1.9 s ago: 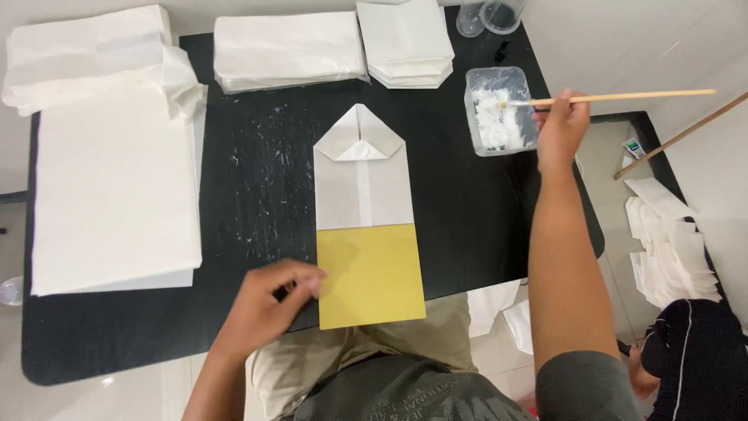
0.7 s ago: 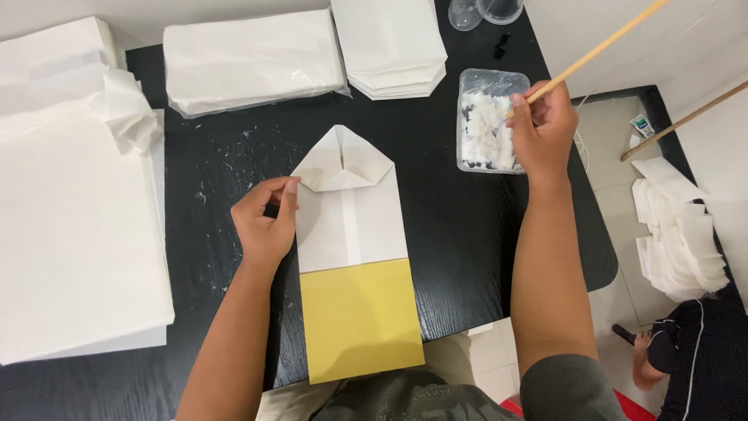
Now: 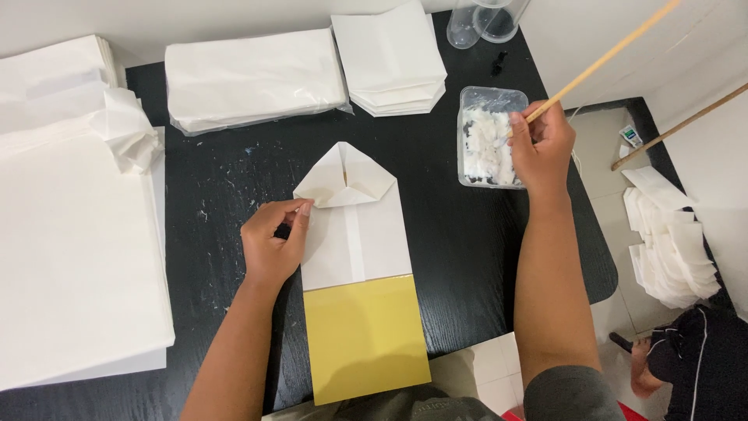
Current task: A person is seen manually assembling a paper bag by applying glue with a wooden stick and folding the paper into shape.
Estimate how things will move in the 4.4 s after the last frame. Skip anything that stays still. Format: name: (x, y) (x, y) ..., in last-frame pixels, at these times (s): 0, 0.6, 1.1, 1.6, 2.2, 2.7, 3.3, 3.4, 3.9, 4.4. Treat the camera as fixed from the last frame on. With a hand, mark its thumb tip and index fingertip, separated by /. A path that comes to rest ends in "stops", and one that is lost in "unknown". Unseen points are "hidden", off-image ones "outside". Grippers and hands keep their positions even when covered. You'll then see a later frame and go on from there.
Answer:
wooden-handled glue brush: (594, 67) (598, 110) (592, 105) (597, 95) (610, 80) (633, 92) (617, 104) (612, 104) (459, 111) (411, 135)
left hand: (307, 203)/(309, 197) (308, 205)/(310, 199) (311, 204)/(312, 200) (312, 204)/(315, 199) (310, 204)/(314, 199) (311, 204)/(316, 200) (338, 215)/(331, 176) (342, 218)/(341, 182) (347, 231)/(347, 208) (375, 258)/(369, 225)
right hand: (517, 112)/(524, 117) (523, 115)/(524, 109) (520, 120)/(519, 114) (526, 120)/(525, 111) (534, 105)/(534, 104) (565, 100)/(566, 102) (580, 97)/(573, 101) (577, 99)/(571, 103) (412, 125)/(418, 125) (380, 151)/(384, 152)

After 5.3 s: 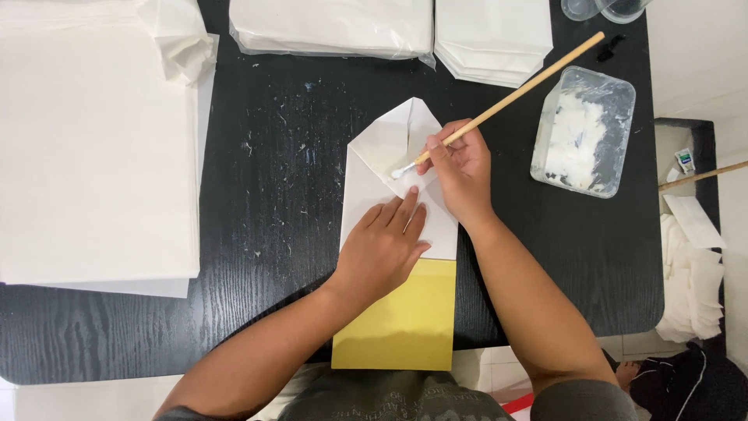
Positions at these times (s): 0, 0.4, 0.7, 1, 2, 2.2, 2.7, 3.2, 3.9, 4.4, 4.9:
wooden-handled glue brush: (499, 105) (498, 101) (501, 103) (507, 107) (513, 101) (503, 111) (502, 108) (500, 96) (495, 101) (502, 103) (522, 105)
left hand: (428, 244)/(423, 207) (428, 247)/(424, 211) (430, 252)/(427, 213) (430, 251)/(425, 213) (431, 253)/(426, 213) (431, 252)/(425, 214) (430, 253)/(426, 213) (432, 252)/(427, 212) (397, 208)/(401, 183) stops
right hand: (432, 137)/(439, 138) (434, 137)/(442, 137) (431, 142)/(437, 137) (429, 144)/(433, 128) (435, 146)/(435, 135) (425, 147)/(425, 137) (425, 148)/(426, 141) (429, 145)/(432, 138) (441, 138)/(444, 132) (437, 152)/(437, 143) (443, 162)/(440, 146)

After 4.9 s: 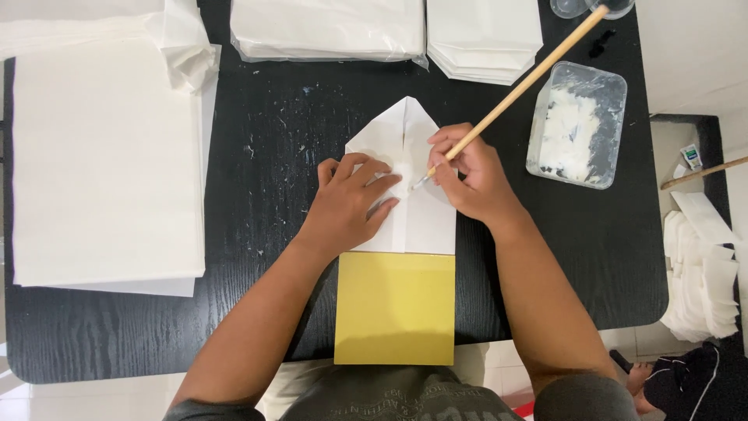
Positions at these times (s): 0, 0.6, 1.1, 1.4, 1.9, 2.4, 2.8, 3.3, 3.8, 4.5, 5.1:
wooden-handled glue brush: (510, 98) (526, 102) (500, 107) (524, 100) (713, 107) (695, 92) (729, 89) (715, 88) (718, 90) (726, 92) (730, 93)
right hand: (436, 157)/(432, 142) (443, 159)/(440, 138) (434, 164)/(426, 148) (445, 156)/(441, 137) (661, 93)/(668, 91) (643, 95)/(642, 100) (626, 93)/(631, 101) (630, 91)/(632, 102) (631, 91)/(632, 102) (630, 92)/(633, 101) (638, 91)/(634, 96)

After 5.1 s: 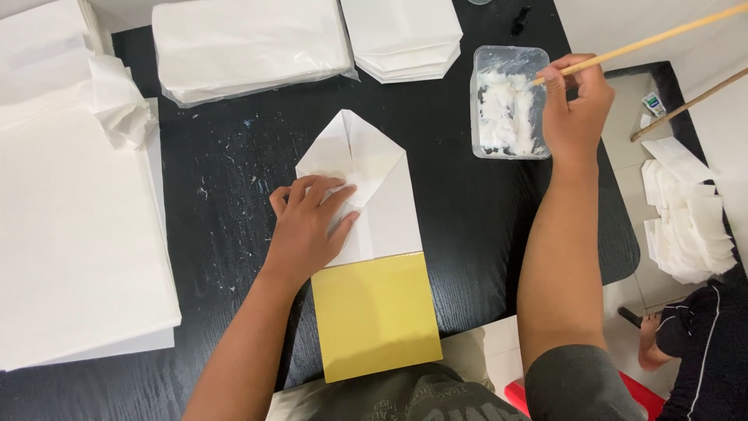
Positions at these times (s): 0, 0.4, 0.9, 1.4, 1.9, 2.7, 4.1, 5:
wooden-handled glue brush: (631, 48) (634, 59) (633, 58) (594, 53) (575, 56) (485, 83) (444, 91) (443, 94)
right hand: (550, 63)/(551, 67) (550, 65)/(544, 68) (553, 65)/(550, 69) (539, 68)/(546, 76) (537, 68)/(538, 79) (436, 114)/(441, 120) (388, 149)/(393, 148) (395, 138)/(399, 139)

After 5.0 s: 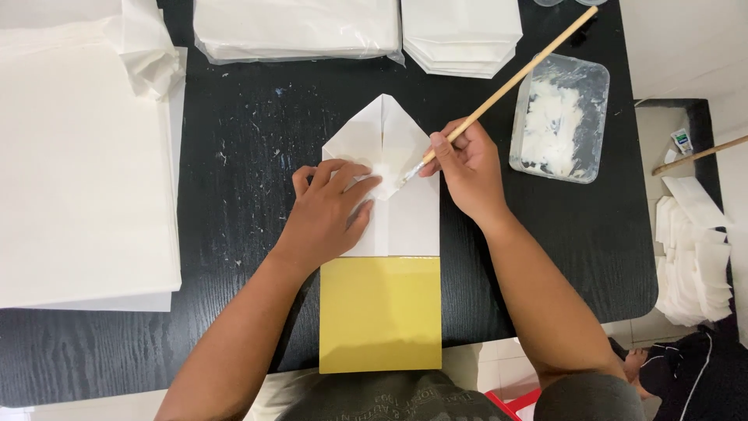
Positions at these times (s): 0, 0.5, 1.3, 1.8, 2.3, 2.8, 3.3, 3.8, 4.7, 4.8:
wooden-handled glue brush: (497, 97) (540, 89) (501, 101) (698, 65) (607, 80) (606, 74) (598, 79) stops
left hand: (368, 208)/(375, 187) (368, 208)/(374, 188) (369, 209)/(375, 187) (370, 203)/(375, 180) (359, 201)/(365, 170) (354, 191)/(362, 167) (349, 184)/(362, 164) (359, 171)/(358, 148) (364, 171)/(377, 149) (361, 173)/(379, 154)
right hand: (436, 135)/(439, 137) (447, 133)/(451, 134) (453, 129)/(450, 129) (633, 84)/(664, 64) (584, 108)/(626, 71) (608, 86)/(615, 73) (409, 195)/(394, 166) (401, 174)/(393, 155) (401, 184)/(394, 166) (402, 184)/(394, 165)

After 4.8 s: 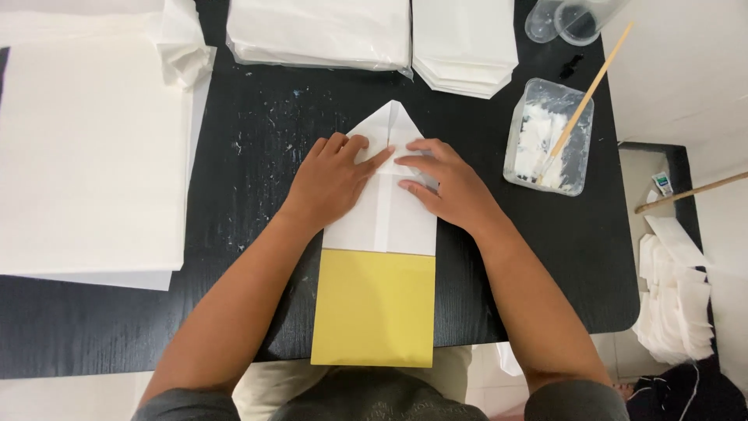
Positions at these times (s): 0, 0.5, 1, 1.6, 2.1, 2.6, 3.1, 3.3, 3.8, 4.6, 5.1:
wooden-handled glue brush: (587, 99) (587, 99) (587, 99) (587, 99) (587, 99) (587, 99) (587, 99) (587, 99) (575, 114) (610, 112) (617, 118)
left hand: (367, 171)/(384, 156) (369, 178)/(363, 175) (398, 209)/(397, 167) (401, 207)/(399, 162) (387, 192)/(382, 165) (403, 217)/(400, 166) stops
right hand: (404, 184)/(398, 166) (398, 187)/(391, 161) (407, 190)/(402, 156) (407, 189)/(401, 155) (410, 188)/(400, 158) (410, 189)/(403, 159) (601, 111)/(592, 104) (618, 117)/(620, 110) (558, 125)/(568, 133) (604, 107)/(608, 113) (605, 122)/(605, 115)

